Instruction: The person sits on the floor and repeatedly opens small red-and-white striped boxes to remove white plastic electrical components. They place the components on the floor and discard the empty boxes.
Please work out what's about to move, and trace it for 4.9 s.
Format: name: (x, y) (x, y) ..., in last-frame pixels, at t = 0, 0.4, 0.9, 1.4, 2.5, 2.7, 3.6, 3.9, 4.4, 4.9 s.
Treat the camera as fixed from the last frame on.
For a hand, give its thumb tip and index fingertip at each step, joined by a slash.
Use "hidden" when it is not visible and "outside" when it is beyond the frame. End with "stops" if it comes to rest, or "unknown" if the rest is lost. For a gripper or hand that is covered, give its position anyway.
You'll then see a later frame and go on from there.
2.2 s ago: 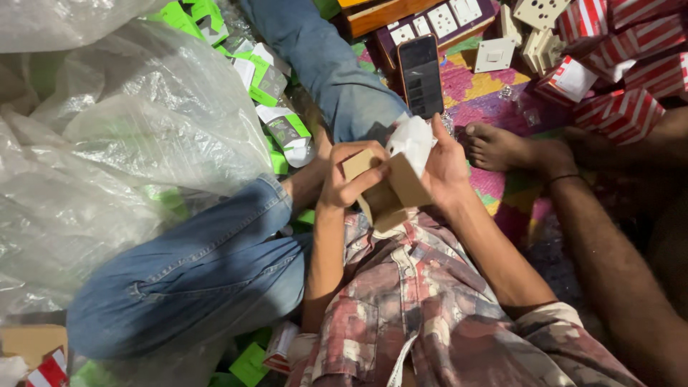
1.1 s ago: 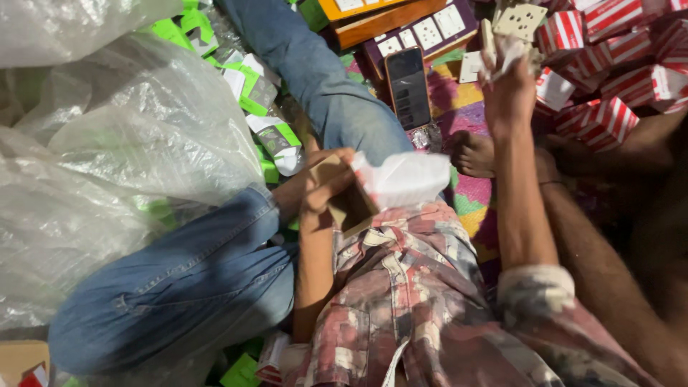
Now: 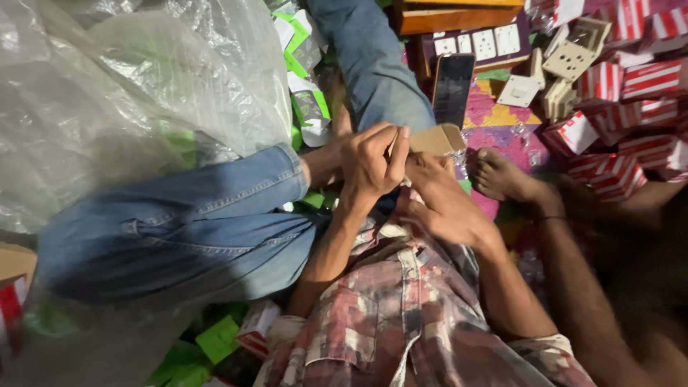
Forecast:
red-and-white striped box: (421, 156) (421, 150) (419, 150) (475, 134) hidden hidden hidden hidden hidden hidden
red-and-white striped box: hidden hidden hidden hidden (574, 145) (559, 142) (448, 137) (443, 139) (421, 137) (427, 139)
left hand: (402, 128)/(400, 140) (394, 126)/(397, 137) (392, 121)/(396, 130) (371, 113)/(379, 110) (379, 112)/(386, 120) (380, 116)/(386, 125) (436, 169)/(436, 105) (438, 153)/(427, 122) (411, 128)/(407, 106) (420, 132)/(412, 108)
right hand: (399, 209)/(389, 173) (386, 199)/(396, 156) (395, 192)/(404, 170) (474, 161)/(490, 153) (545, 138)/(595, 125) (534, 140)/(587, 116) (447, 155)/(480, 113) (476, 151)/(451, 130) (445, 162)/(456, 125) (446, 167)/(458, 123)

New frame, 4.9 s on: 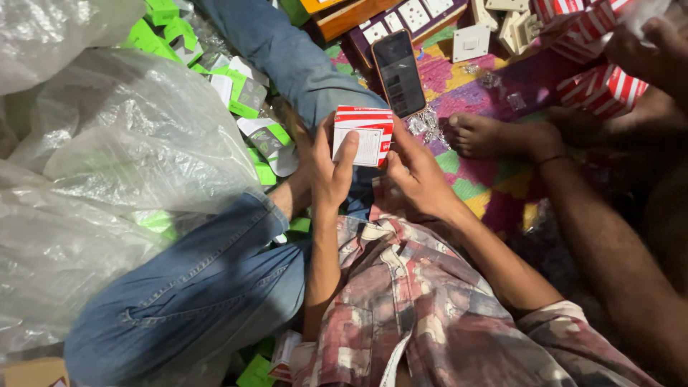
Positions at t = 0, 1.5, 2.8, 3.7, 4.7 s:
red-and-white striped box: (362, 137) (389, 137) (360, 166) (351, 147) (401, 180)
left hand: (353, 133)/(342, 113) (388, 147)/(369, 118) (330, 143)/(336, 127) (348, 153)/(321, 111) (425, 185)/(415, 141)
right hand: (389, 157)/(385, 111) (435, 120)/(411, 130) (384, 190)/(362, 166) (388, 159)/(387, 151) (402, 129)/(373, 137)

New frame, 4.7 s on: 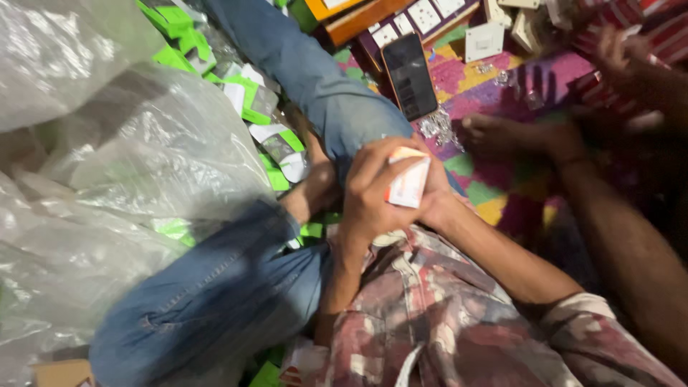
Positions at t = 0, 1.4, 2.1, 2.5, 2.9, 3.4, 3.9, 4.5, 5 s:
red-and-white striped box: (406, 178) (369, 166) (314, 153) (310, 152) (317, 155) (323, 156) (332, 158) (332, 156) (324, 160)
white electrical component in wrapping: hidden (427, 165) (470, 101) (466, 90) (473, 97) (467, 97) (459, 95) outside hidden
left hand: (430, 183)/(417, 139) (370, 174)/(335, 132) (305, 156)/(273, 134) (305, 152)/(273, 134) (301, 152)/(279, 132) (296, 152)/(284, 132) (298, 143)/(296, 134) (301, 141)/(298, 133) (289, 144)/(298, 136)
right hand: (407, 127)/(378, 135) (436, 128)/(391, 141) (452, 103)/(477, 85) (450, 101)/(467, 72) (501, 79)/(483, 67) (481, 87)/(457, 87) (483, 82)/(452, 80) outside (353, 171)/(347, 154)

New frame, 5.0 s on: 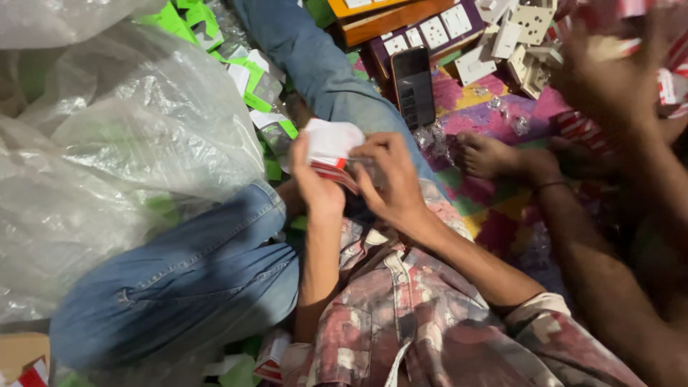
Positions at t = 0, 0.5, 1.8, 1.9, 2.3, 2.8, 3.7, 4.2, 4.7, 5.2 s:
red-and-white striped box: hidden hidden hidden hidden hidden hidden (454, 116) (375, 133) (376, 140) (362, 152)
left hand: (299, 136)/(308, 129) (310, 134)/(328, 132) (294, 132)/(318, 126) (295, 131)/(322, 127) (300, 124)/(322, 125) (313, 125)/(327, 130) (380, 146)/(379, 119) (381, 155)/(364, 104) (390, 158)/(366, 121) (377, 156)/(352, 115)
right hand: (363, 171)/(360, 154) (337, 205)/(327, 173) (373, 160)/(372, 124) (344, 182)/(333, 154) (360, 244)/(345, 229) (474, 133)/(494, 118) (457, 134)/(486, 87) (400, 145)/(399, 112) (403, 150)/(402, 123) (392, 167)/(394, 133)

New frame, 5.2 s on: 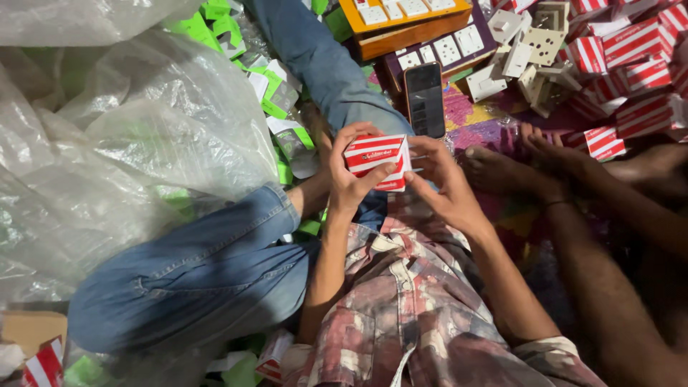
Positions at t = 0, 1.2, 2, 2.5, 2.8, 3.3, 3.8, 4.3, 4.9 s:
red-and-white striped box: (377, 161) (375, 161) (378, 163) (382, 166) (400, 166) (406, 167) (402, 163) (409, 165) (421, 163)
thin white wrapper: hidden hidden hidden hidden hidden (399, 168) (394, 161) (406, 169) (424, 166)
left hand: (392, 166)/(369, 126) (403, 169)/(373, 131) (398, 173)/(375, 142) (385, 169)/(377, 139) (406, 171)/(392, 144) (390, 147)/(384, 154) (382, 140)/(379, 150) (391, 140)/(388, 149) (424, 166)/(416, 149)
right hand: (407, 177)/(409, 144) (405, 183)/(406, 141) (429, 171)/(430, 137) (448, 154)/(445, 122) (459, 155)/(459, 126) (451, 136)/(448, 126) (401, 209)/(390, 169) (417, 174)/(418, 151) (437, 170)/(447, 163)

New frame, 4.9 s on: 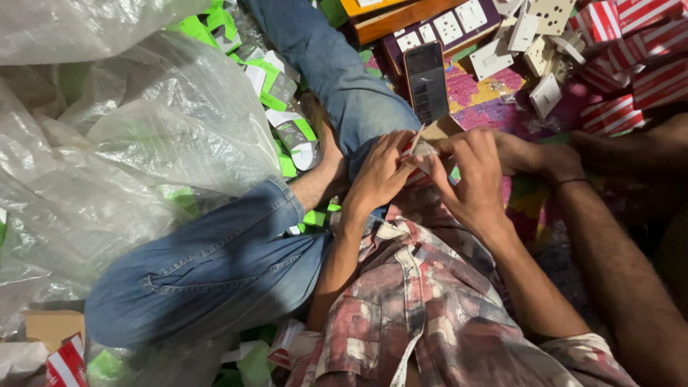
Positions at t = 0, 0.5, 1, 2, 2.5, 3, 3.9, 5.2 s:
red-and-white striped box: (420, 154) (425, 160) (424, 161) (417, 161) (425, 159) (420, 161) (417, 179) (392, 131)
thin white wrapper: (423, 157) (499, 115) (519, 131) hidden hidden hidden hidden hidden
left hand: (423, 157)/(416, 140) (417, 155)/(412, 138) (417, 153)/(410, 139) (421, 162)/(415, 138) (425, 174)/(414, 134) (419, 186)/(414, 135) (441, 211)/(423, 145) (384, 138)/(373, 107)
right hand: (436, 160)/(446, 153) (549, 104)/(539, 104) (589, 122)/(571, 110) (428, 166)/(433, 156) (499, 121)/(505, 115) (440, 161)/(440, 148) (427, 161)/(403, 165) (420, 155)/(411, 124)

